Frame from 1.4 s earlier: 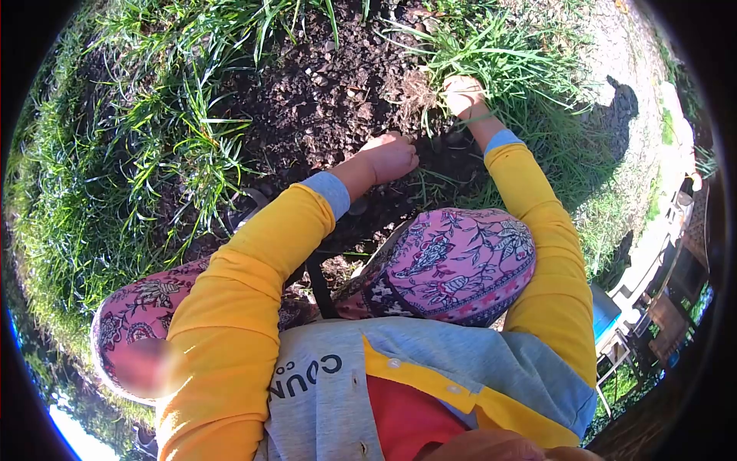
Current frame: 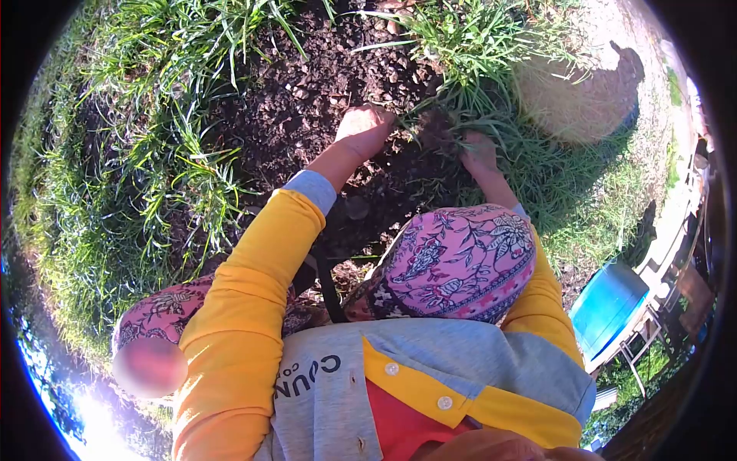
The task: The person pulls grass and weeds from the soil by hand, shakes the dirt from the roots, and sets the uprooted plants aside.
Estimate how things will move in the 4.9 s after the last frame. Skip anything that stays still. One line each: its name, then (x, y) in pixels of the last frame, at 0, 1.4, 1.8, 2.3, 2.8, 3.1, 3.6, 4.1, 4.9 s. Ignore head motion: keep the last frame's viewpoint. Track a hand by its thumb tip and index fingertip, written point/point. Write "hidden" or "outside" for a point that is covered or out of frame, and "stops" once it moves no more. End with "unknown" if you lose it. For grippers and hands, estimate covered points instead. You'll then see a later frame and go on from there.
grass clump with roots: (455, 129) (447, 54) (501, 129) (499, 129) (484, 126) (494, 122) (483, 116) (475, 118) (529, 222)
left hand: (389, 128)/(384, 124) (379, 133)/(380, 132) (392, 115)/(391, 114) (398, 98)/(391, 95) (402, 103)/(397, 98) (399, 104)/(391, 98) (388, 111)/(377, 104) (363, 107)/(358, 104) (451, 179)/(466, 173)
right hand: (465, 143)/(462, 137) (448, 73)/(450, 70) (493, 159)/(494, 145) (501, 134)/(510, 124) (495, 130)/(497, 123) (496, 130)/(503, 115) (481, 118)/(490, 114) (474, 117)/(483, 111) (513, 234)/(516, 230)

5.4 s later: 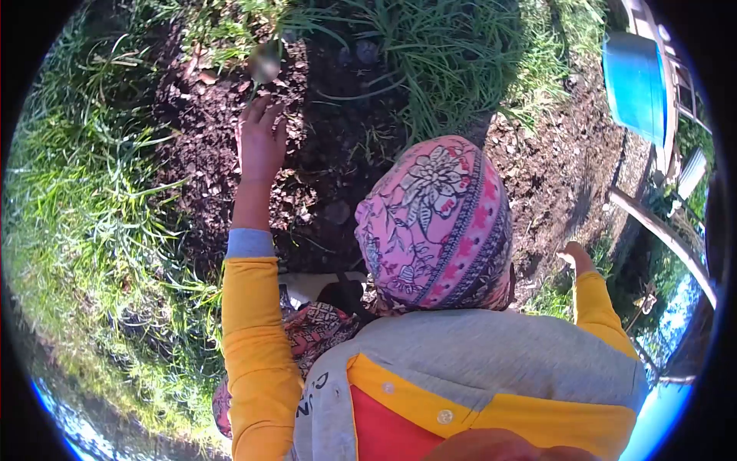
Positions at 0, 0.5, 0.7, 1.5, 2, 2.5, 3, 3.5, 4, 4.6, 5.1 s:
bunch of leafy weeds and grass: hidden hidden hidden (188, 68) (188, 68) (197, 53) (226, 47) (225, 49) (243, 31) (222, 76) (236, 77)
left hand: (281, 120)/(281, 106) (265, 155)/(258, 143) (267, 158)/(258, 147) (265, 145)/(257, 133) (244, 146)/(226, 134) (238, 147)/(219, 134) (245, 150)/(221, 137) (247, 157)/(221, 147) (248, 148)/(220, 142) (245, 156)/(219, 153) (238, 158)/(214, 154)
right hand: (556, 255)/(564, 256) (276, 61)/(275, 54) (287, 39)/(288, 32) (284, 102)/(285, 96) (237, 65)/(245, 59) (206, 48)/(213, 37) (199, 53)/(213, 34) (198, 60)/(218, 43) (259, 75)/(270, 59) (213, 73)/(226, 59) (241, 82)/(247, 70)

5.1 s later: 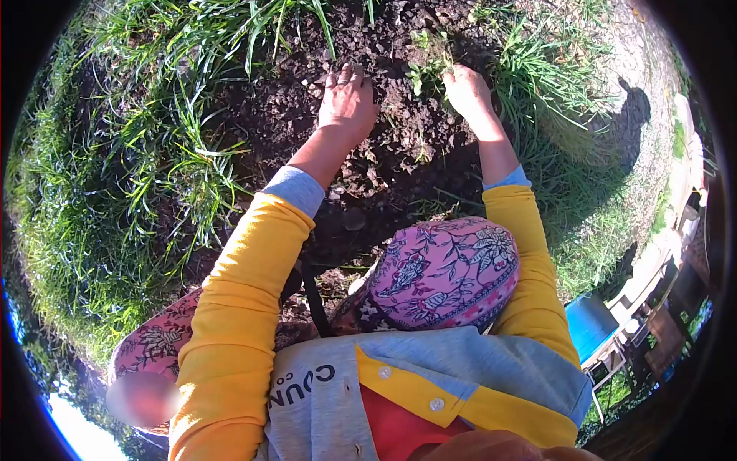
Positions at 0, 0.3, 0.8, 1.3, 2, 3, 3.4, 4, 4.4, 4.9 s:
bunch of leafy weeds and grass: (431, 67) (480, 57) (480, 57) (480, 57) (485, 65) (493, 66) (500, 96) (499, 92) (499, 49) (512, 72)
left hand: (373, 104)/(363, 77) (383, 97)/(378, 69) (407, 93)/(408, 67) (419, 109)/(428, 87) (400, 117)/(406, 97) (392, 121)/(386, 90) (388, 121)/(385, 91) (387, 118)/(384, 91) (386, 115)/(385, 90) (381, 109)/(383, 90)
right hand: (440, 79)/(448, 78) (469, 84)/(470, 70) (503, 67)/(511, 58) (500, 68)/(506, 70) (496, 81)/(496, 86) (497, 81)/(499, 82) (508, 126)/(508, 124) (495, 112)/(496, 108) (516, 58)/(519, 51) (513, 63)/(518, 62)

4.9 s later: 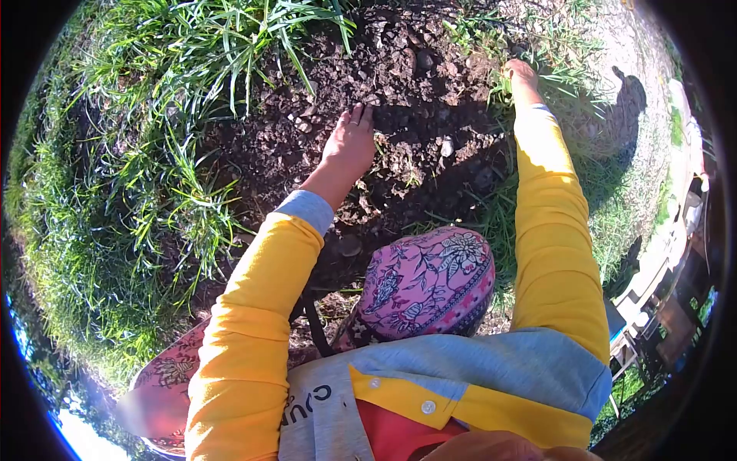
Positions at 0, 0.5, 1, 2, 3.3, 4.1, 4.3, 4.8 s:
bunch of leafy weeds and grass: (501, 83) (505, 87) (510, 93) (562, 111) (498, 71) (432, 147) (469, 120) (513, 116)
right hand: (502, 72)/(507, 70) (508, 77)/(510, 75) (512, 77)/(513, 85) (562, 106)/(553, 90) (496, 89)/(504, 92) (421, 180)/(430, 156) (483, 142)/(487, 134) (511, 139)/(514, 137)

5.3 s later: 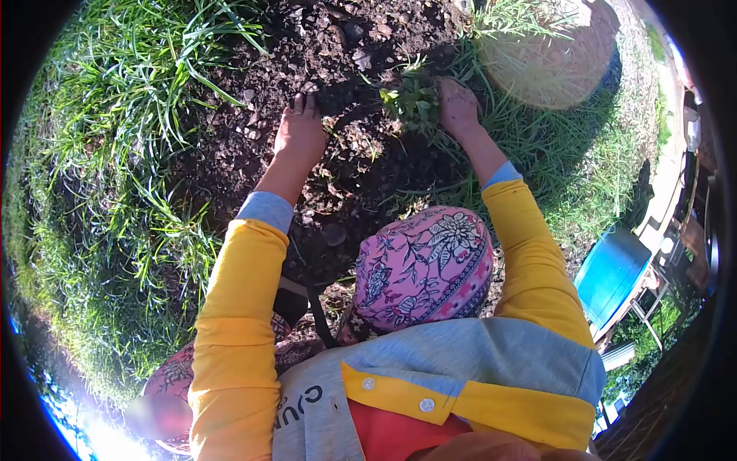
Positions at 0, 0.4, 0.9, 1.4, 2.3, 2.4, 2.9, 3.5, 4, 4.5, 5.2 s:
bunch of leafy weeds and grass: (415, 99) (460, 61) (461, 56) (461, 54) (475, 48) (476, 59) (479, 53) (502, 169) hidden hidden hidden
left hand: (323, 135)/(313, 103) (322, 135)/(313, 103) (317, 129)/(313, 103) (321, 134)/(312, 106) (316, 126)/(314, 104) (314, 126)/(312, 104) (315, 127)/(310, 106) (313, 124)/(311, 104) (320, 137)/(316, 106) (329, 129)/(319, 103) (396, 166)/(399, 133)
right hand: (440, 95)/(437, 81) (478, 73)/(477, 61) (478, 69)/(478, 68) (476, 71)/(477, 72) (479, 75)/(484, 76) (466, 78)/(469, 74) (466, 89)/(464, 82) (497, 199)/(497, 182) (469, 330)/(472, 331) (468, 138)/(478, 126) (477, 148)/(477, 144)

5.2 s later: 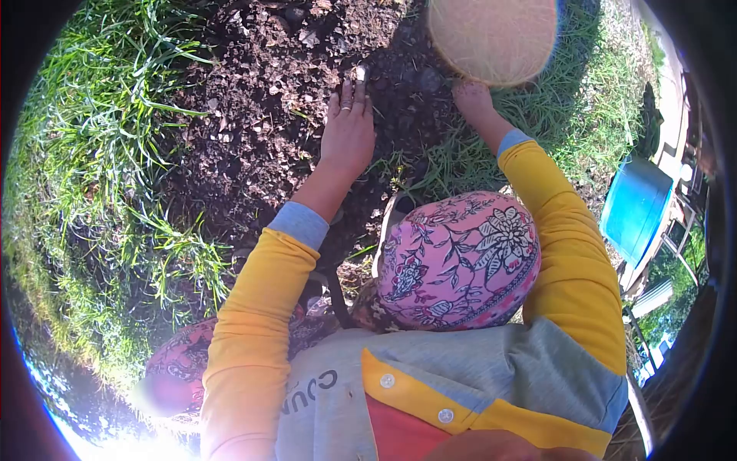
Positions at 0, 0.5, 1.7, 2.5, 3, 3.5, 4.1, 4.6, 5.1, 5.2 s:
small grass tuft: (463, 81) (465, 79) (460, 97) (464, 101) (465, 101) (465, 97) (508, 100) (450, 87) (407, 108) (439, 81)
left hand: (371, 127)/(365, 93) (365, 130)/(365, 106) (358, 128)/(351, 100) (334, 134)/(330, 109) (334, 134)/(330, 111) (333, 132)/(329, 111) (339, 120)/(336, 108) (331, 124)/(330, 106) (342, 121)/(339, 101) (337, 124)/(334, 102)
right hand: (461, 91)/(461, 88) (462, 95)/(464, 95) (455, 101)/(463, 106) (459, 105)/(466, 111) (454, 103)/(463, 107) (456, 100)/(462, 106) (498, 98)/(504, 98) (450, 79)/(458, 76) (422, 120)/(425, 105) (452, 98)/(452, 85)

